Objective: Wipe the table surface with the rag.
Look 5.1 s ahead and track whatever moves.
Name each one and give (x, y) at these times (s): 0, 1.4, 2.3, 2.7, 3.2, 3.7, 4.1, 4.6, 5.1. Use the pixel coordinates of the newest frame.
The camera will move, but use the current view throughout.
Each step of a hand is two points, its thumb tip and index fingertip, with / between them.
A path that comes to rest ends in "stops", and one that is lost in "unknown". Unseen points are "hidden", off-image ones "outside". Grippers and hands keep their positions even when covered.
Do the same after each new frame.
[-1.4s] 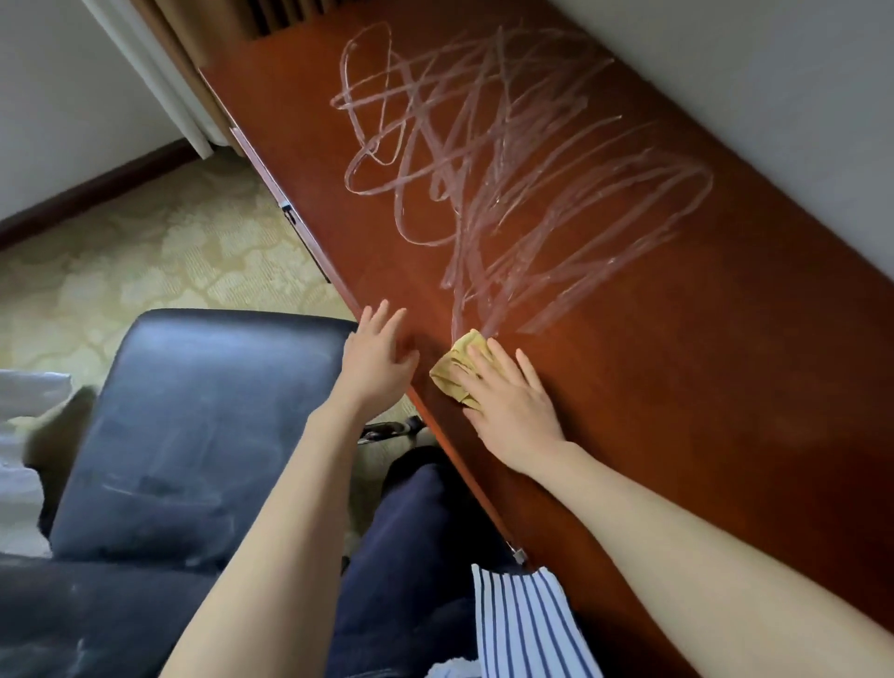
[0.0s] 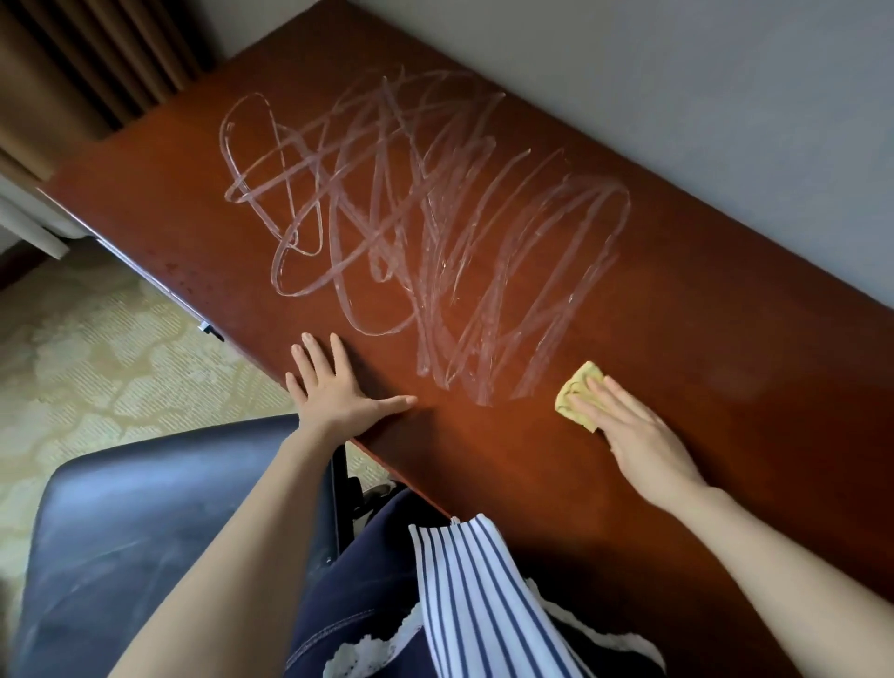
yellow rag: (581, 396) (522, 330) (558, 429) (499, 313) (431, 402) (564, 363) (556, 288) (466, 395) (543, 416)
left hand: (422, 397)/(332, 332) (436, 439)/(343, 339) (434, 448)/(344, 342) (432, 446)/(344, 341) (434, 448)/(345, 339) (431, 447)/(345, 340) (433, 445)/(346, 340) (435, 446)/(345, 340) (433, 400)/(364, 338)
right hand: (609, 426)/(573, 387) (544, 350)/(512, 319) (603, 445)/(546, 439) (522, 332)/(490, 305) (444, 422)/(405, 409) (600, 387)/(554, 367) (566, 311)/(541, 276) (476, 421)/(439, 400) (579, 450)/(533, 423)

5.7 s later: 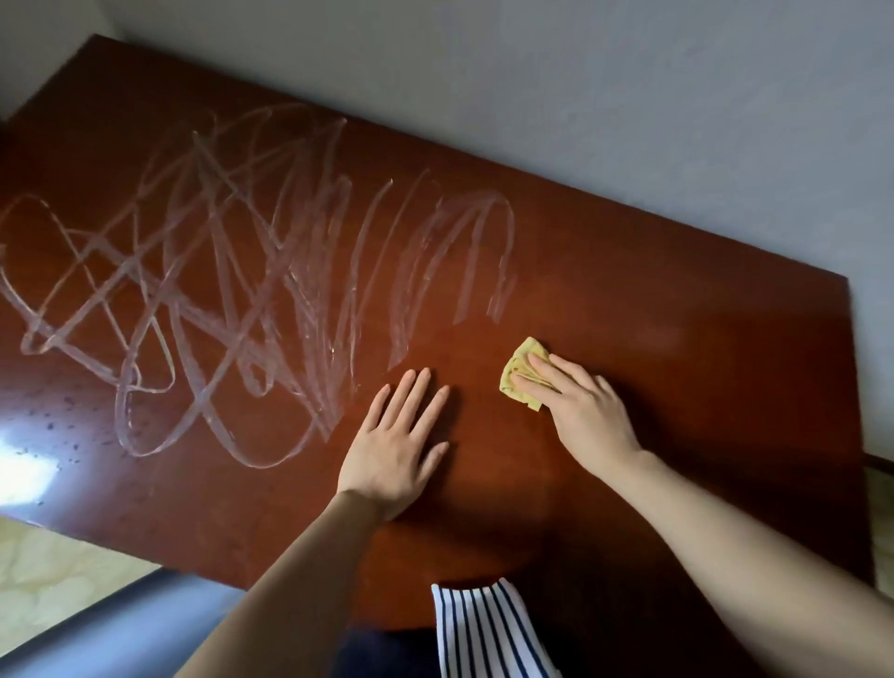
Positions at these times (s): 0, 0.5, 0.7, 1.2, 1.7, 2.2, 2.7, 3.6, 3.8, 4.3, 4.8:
yellow rag: (528, 373) (514, 258) (465, 292) (533, 361) (548, 269) (521, 296) (506, 311) (423, 285) (449, 330) (567, 243) (489, 186)
left hand: (446, 436)/(441, 381) (432, 428)/(436, 385) stops
right hand: (557, 403)/(516, 371) (522, 284)/(500, 251) (473, 319)/(446, 292) (573, 380)/(527, 366) (522, 270)/(531, 254) (506, 310)/(502, 291) (503, 331)/(491, 313) (412, 298)/(403, 291) (442, 346)/(430, 336) (561, 252)/(556, 237) (479, 181)/(475, 174)

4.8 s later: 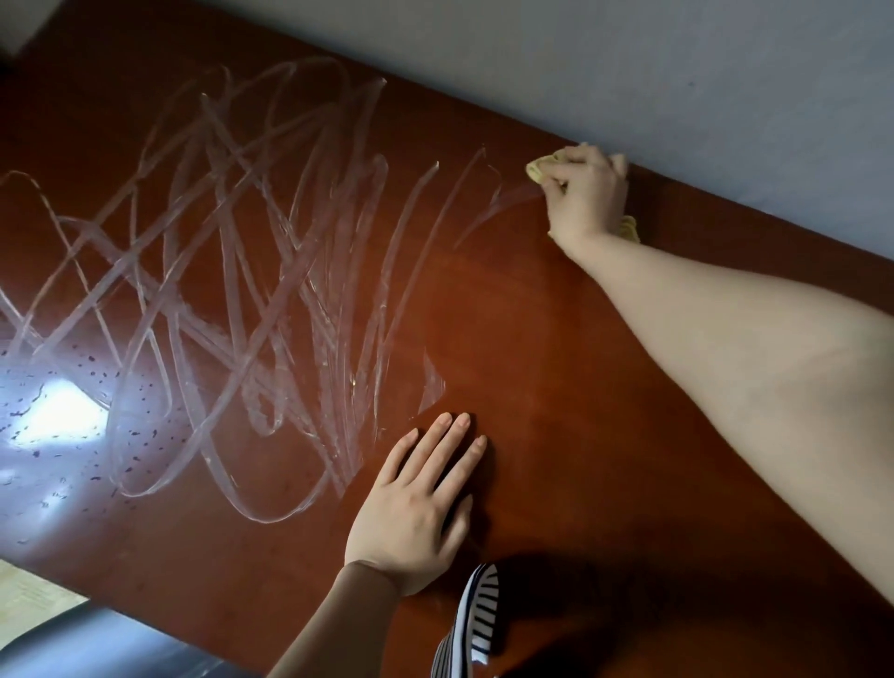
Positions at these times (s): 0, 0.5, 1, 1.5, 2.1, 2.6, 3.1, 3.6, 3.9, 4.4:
yellow rag: (562, 175) (487, 349) (630, 261) (509, 222) (502, 374) (561, 211) (473, 160) (484, 339) (574, 286) (553, 164)
right hand: (549, 168)/(544, 158) (479, 373)/(464, 359) (635, 288)/(622, 271) (497, 233)/(485, 223) (519, 398)/(485, 394) (565, 223)/(549, 207) (471, 163)/(447, 148) (488, 360)/(461, 347) (587, 312)/(564, 294) (548, 167)/(530, 148)

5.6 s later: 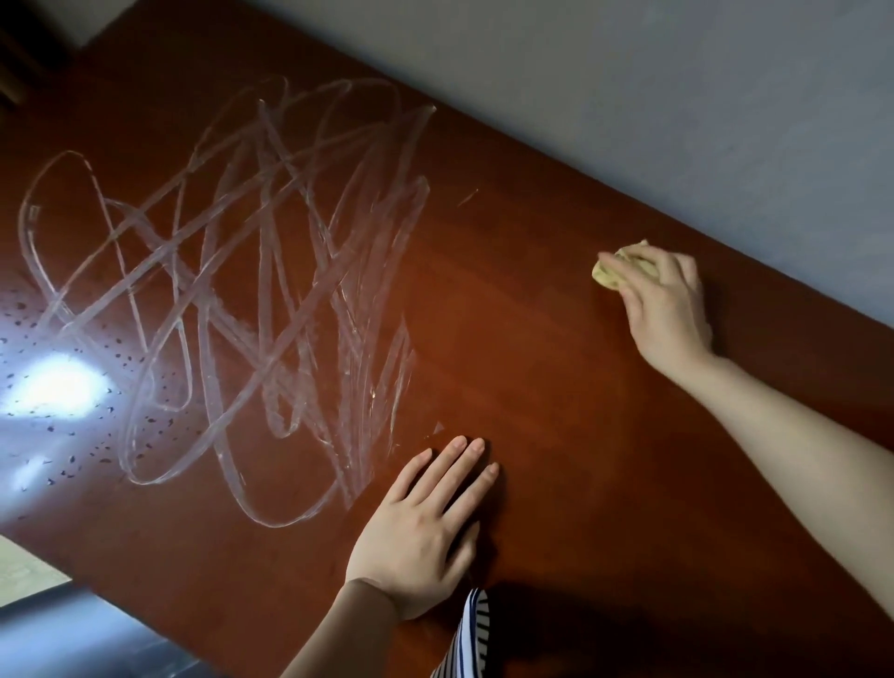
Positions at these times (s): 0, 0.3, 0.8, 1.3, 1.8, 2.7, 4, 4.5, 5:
yellow rag: (623, 268) (560, 193) (456, 251) (577, 395) (630, 253) (442, 381) (376, 592) (417, 417) (335, 541)
left hand: (474, 522)/(492, 458) (472, 522)/(491, 459) (472, 519)/(489, 455) (472, 518)/(488, 459) (476, 521)/(493, 458) (489, 572)/(508, 482) (310, 665)/(188, 535) (310, 658)/(188, 532) (300, 669)/(190, 533)
right hand: (626, 289)/(605, 263) (564, 201)/(556, 160) (457, 268)/(442, 236) (588, 419)/(571, 399) (627, 262)/(620, 235) (440, 393)/(424, 376) (387, 614)/(357, 604) (418, 413)/(401, 394) (335, 567)/(315, 537)

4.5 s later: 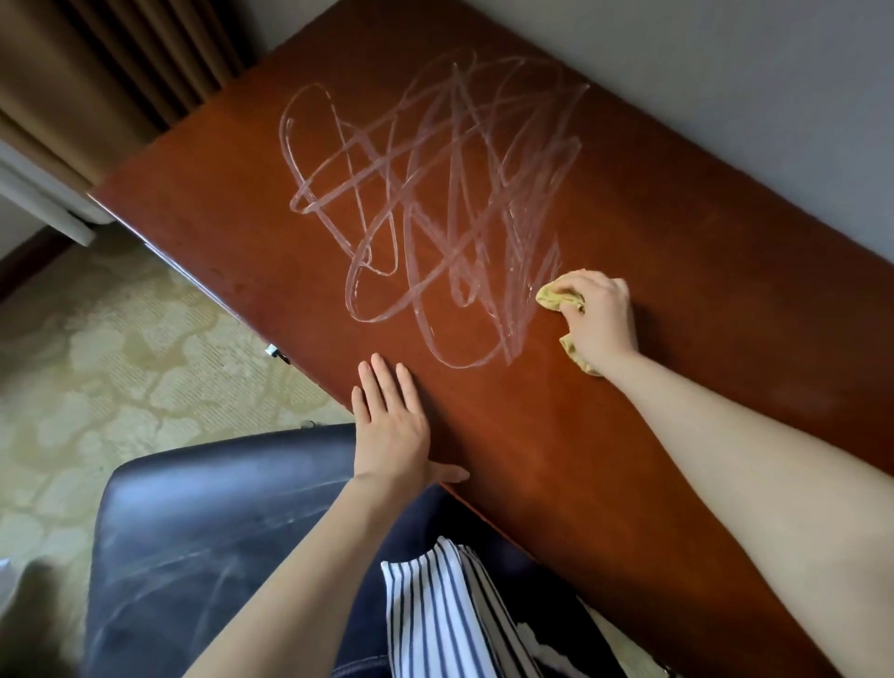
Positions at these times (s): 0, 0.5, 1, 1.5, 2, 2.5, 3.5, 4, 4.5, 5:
yellow rag: (566, 308) (502, 382) (576, 524) (681, 458) (694, 215) (623, 72) outside outside outside outside
left hand: (470, 468)/(392, 361) (465, 472)/(394, 362) (490, 447)/(467, 384) (593, 443)/(585, 400) (693, 252)/(683, 188) (609, 35)/(628, 76) outside outside (512, 10)/(512, 51) (568, 58)/outside
right hand: (569, 304)/(556, 289) (500, 401)/(486, 378) (585, 547)/(562, 527) (708, 435)/(710, 417) (722, 201)/(679, 197) (685, 103)/(717, 76) outside outside outside outside

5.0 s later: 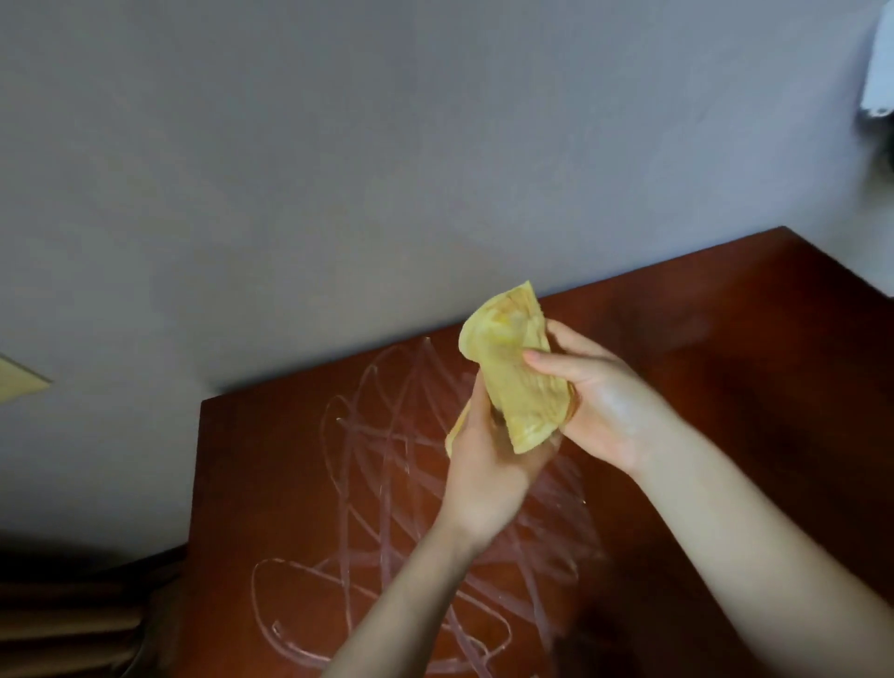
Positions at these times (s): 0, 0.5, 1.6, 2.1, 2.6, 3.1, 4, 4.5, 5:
yellow rag: (513, 366) (487, 634) outside (624, 646) outside (645, 635) (653, 675) (595, 564) outside
left hand: (554, 428)/(523, 360) (477, 613)/(492, 557) outside outside outside outside outside outside outside
right hand: (518, 360)/(492, 327) (562, 660)/(643, 557) outside/(729, 669) (572, 663)/(582, 601) outside (588, 624)/(604, 575) outside/(610, 656) (548, 571)/(555, 520) outside

